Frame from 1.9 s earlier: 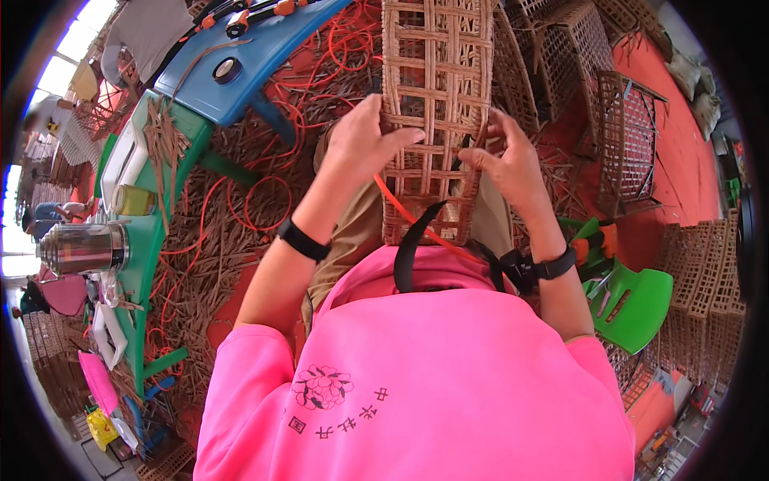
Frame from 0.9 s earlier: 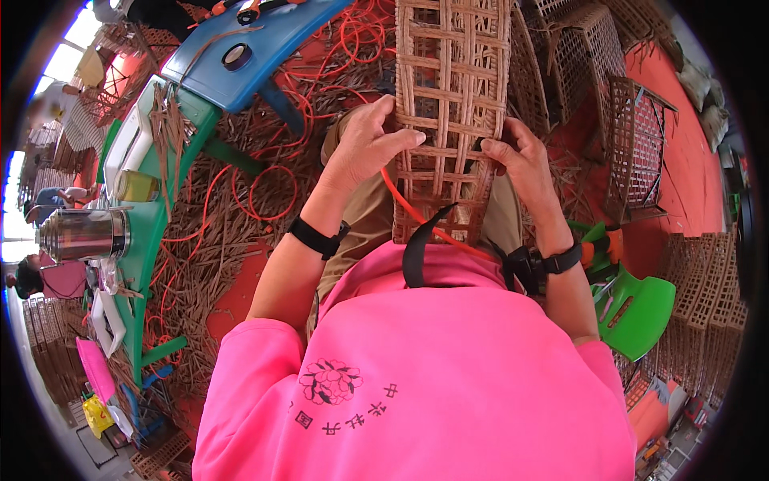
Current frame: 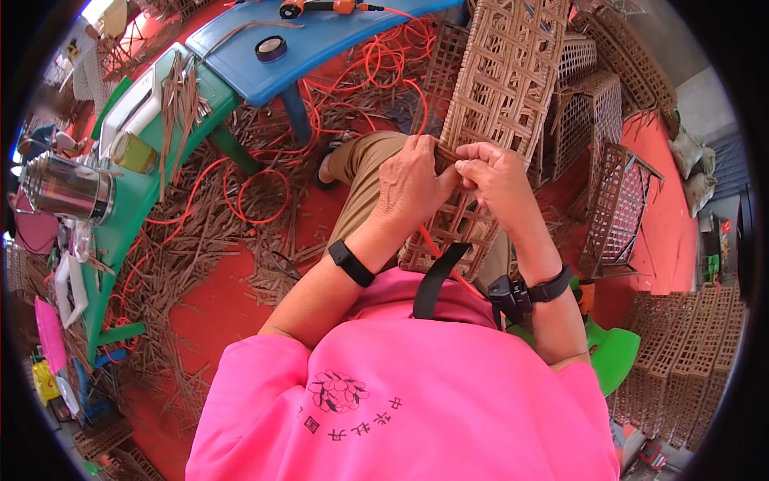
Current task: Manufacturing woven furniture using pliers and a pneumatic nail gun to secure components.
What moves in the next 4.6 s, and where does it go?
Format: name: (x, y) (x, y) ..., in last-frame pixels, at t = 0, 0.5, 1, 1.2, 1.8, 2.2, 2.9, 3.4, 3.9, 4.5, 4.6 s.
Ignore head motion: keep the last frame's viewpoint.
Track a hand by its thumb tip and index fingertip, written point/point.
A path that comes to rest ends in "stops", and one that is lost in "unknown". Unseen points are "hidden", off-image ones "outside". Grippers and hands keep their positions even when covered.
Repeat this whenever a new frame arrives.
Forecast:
brown woven lattice basket: (495, 108) (496, 92) (492, 89) (495, 89) (494, 92) (490, 121) (484, 126) (487, 111) (485, 121) stops
left hand: (453, 167)/(432, 149) (446, 169)/(432, 155) (445, 172)/(430, 154) (447, 171)/(431, 152) (447, 167)/(434, 153) (440, 172)/(433, 157) (444, 152)/(420, 144) (455, 168)/(425, 138) (442, 175)/(428, 146) (443, 211)/(411, 181) (443, 208)/(407, 194)
right hand: (461, 163)/(456, 157) (459, 172)/(451, 158) (458, 173)/(454, 165) (460, 169)/(455, 161) (462, 191)/(451, 167) (510, 182)/(522, 173) (498, 164)/(508, 169) (496, 174)/(514, 151) (497, 193)/(499, 179) (480, 218)/(495, 211) (483, 212)/(494, 210)

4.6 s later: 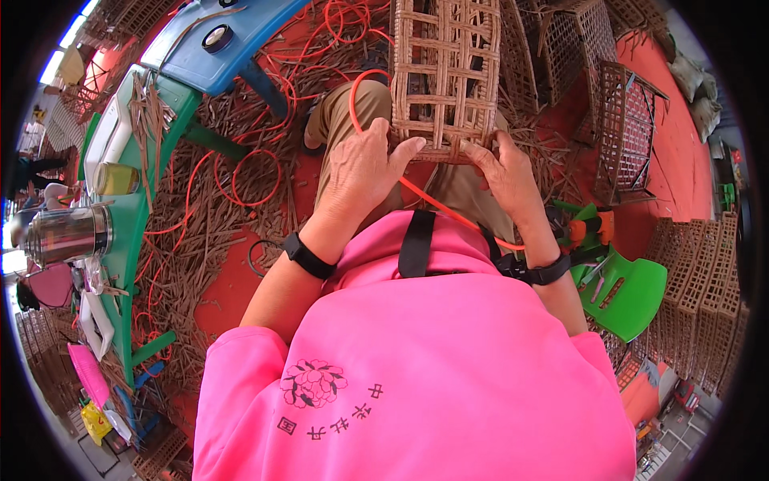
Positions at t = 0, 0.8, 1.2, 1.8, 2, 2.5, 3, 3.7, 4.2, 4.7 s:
brown woven lattice basket: (446, 51) (446, 54) (445, 50) (447, 24) (445, 25) (446, 11) (449, 10) (450, 27) (435, 28) (441, 13)
left hand: (422, 147)/(381, 141) (400, 141)/(384, 153) (408, 158)/(384, 144) (397, 159)/(389, 146) (399, 169)/(384, 159) (401, 197)/(380, 185) (403, 210)/(379, 192) outside outside outside
right hand: (468, 144)/(484, 140) (475, 155)/(482, 138) (464, 166)/(484, 128) (472, 143)/(487, 138) (471, 150)/(488, 155) (470, 135)/(492, 137) (477, 141)/(499, 141) (458, 97)/(474, 101) (481, 105)/(496, 92) (493, 38)/(505, 39)

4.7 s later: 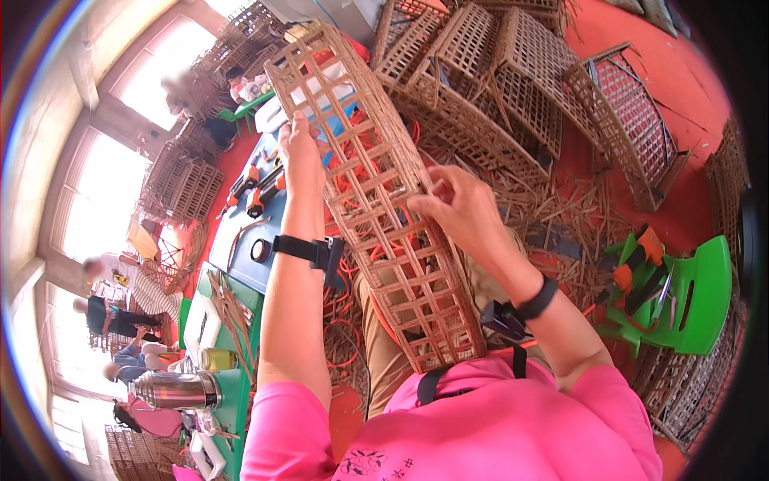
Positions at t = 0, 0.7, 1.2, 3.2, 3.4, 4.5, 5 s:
brown woven lattice basket: (379, 198) (377, 193) (382, 190) (390, 178) (380, 186) (399, 185) (385, 189)
orange pneumatic nail gun: (638, 257) (638, 257) (638, 257) (678, 259) (647, 249) (300, 120) (295, 119)
left hand: (297, 111)/(308, 120) (304, 115)/(316, 121) (305, 115)/(317, 122) (292, 120)/(318, 118) (273, 127)/(301, 124) (315, 105)/(318, 113) (307, 110)/(317, 109)
right hand: (415, 204)/(433, 186) (403, 178)/(417, 160) (380, 120)/(396, 114) (665, 257)/(666, 259) (629, 251)/(638, 248) (386, 135)/(394, 118) (337, 119)/(344, 101)

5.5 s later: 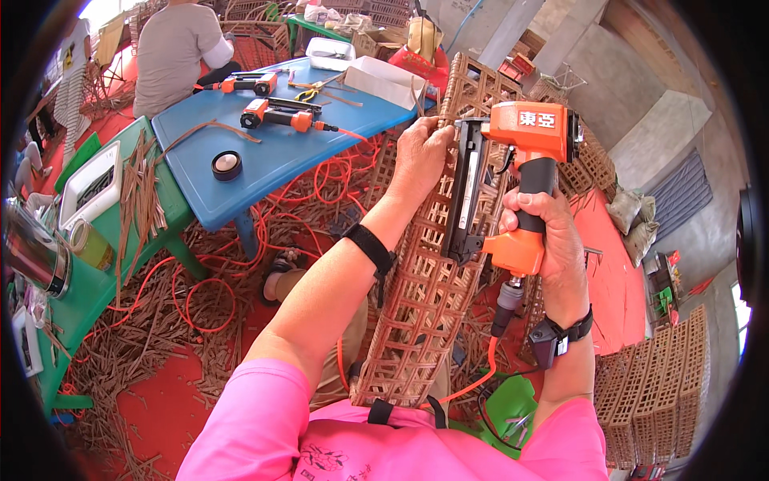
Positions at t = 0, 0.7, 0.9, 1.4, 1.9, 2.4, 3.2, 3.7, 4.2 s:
orange pneumatic nail gun: (523, 172) (517, 162) (516, 161) (513, 154) (506, 144) (498, 141) (573, 295) (579, 287) (566, 275)
left hand: (450, 128)/(452, 128) (445, 127)/(445, 127) (446, 127)/(444, 127) (443, 125)/(443, 127) (436, 124)/(436, 122) (429, 120)/(431, 120) (433, 125)/(440, 103) (441, 129)/(443, 106) (458, 141)/(459, 106)
right hand: (522, 198)/(517, 177) (515, 184)/(512, 171) (514, 182)/(514, 171) (510, 174)/(513, 167) (503, 165)/(506, 160) (496, 167)/(486, 151) (557, 335)/(558, 312) (565, 319)/(562, 311) (552, 306)/(552, 282)

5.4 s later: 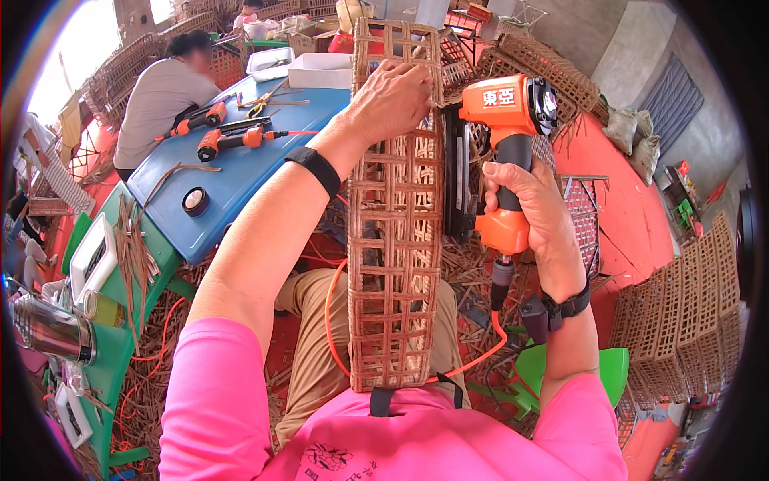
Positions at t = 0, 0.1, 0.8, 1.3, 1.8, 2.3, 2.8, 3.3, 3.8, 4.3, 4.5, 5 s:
brown woven lattice basket: (396, 207) (397, 207) (401, 205) (401, 207) (402, 203) (406, 209) (401, 207) (397, 209) (389, 209) (396, 257) (392, 257) (390, 262)
orange pneumatic nail gun: (505, 147) (503, 148) (503, 148) (503, 147) (498, 143) (500, 134) (491, 126) (514, 207) (528, 262) (591, 350) (548, 356) (485, 356)
left hand: (430, 104)/(421, 97) (427, 104)/(420, 98) (432, 104)/(424, 101) (427, 106)/(422, 102) (398, 123)/(382, 119) (401, 127)/(388, 122) (397, 122)/(388, 117) (444, 127)/(433, 97) (440, 127)/(421, 106) (400, 300)/(401, 268) (410, 320)/(417, 294) (411, 306)/(414, 294)
right hand: (488, 166)/(494, 167) (487, 168)/(493, 166) (486, 170)/(492, 163) (487, 166)/(493, 163) (483, 160)/(492, 163) (485, 152)/(494, 152) (475, 149)/(488, 152) (495, 230)/(502, 221) (509, 286)/(517, 271) (561, 375)/(566, 360) (524, 381)/(531, 368) (468, 384)/(473, 373)

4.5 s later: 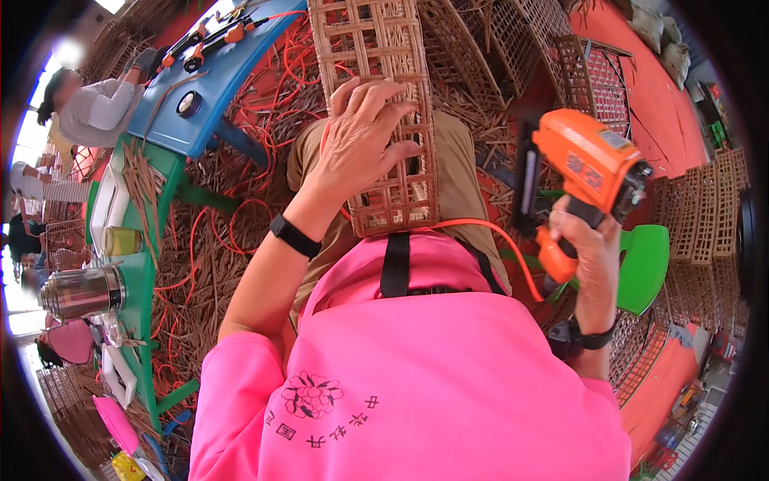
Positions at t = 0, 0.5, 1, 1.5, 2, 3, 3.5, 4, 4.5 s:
brown woven lattice basket: (376, 75) (378, 84) (379, 84) (383, 83) (385, 81) (375, 86) (385, 90) (390, 92) (380, 92)
orange pneumatic nail gun: (582, 180) (504, 178) (498, 172) (494, 175) (504, 182) (498, 177) (498, 172) (500, 169) (505, 173)
left hand: (411, 144)/(411, 109) (411, 129)/(412, 115) (415, 120)/(412, 112) (418, 124)/(421, 102) (425, 125)/(418, 107) (366, 100)/(341, 76) (391, 116)/(359, 88) (391, 111)/(364, 93) (385, 110)/(353, 87)
right hand: (556, 212)/(564, 197) (487, 214)/(492, 201) (477, 205)/(485, 203) (470, 210)/(480, 206) (480, 216)/(491, 209) (473, 210)/(483, 207) (471, 205)/(480, 196) (474, 205)/(485, 195) (483, 205)/(490, 182)

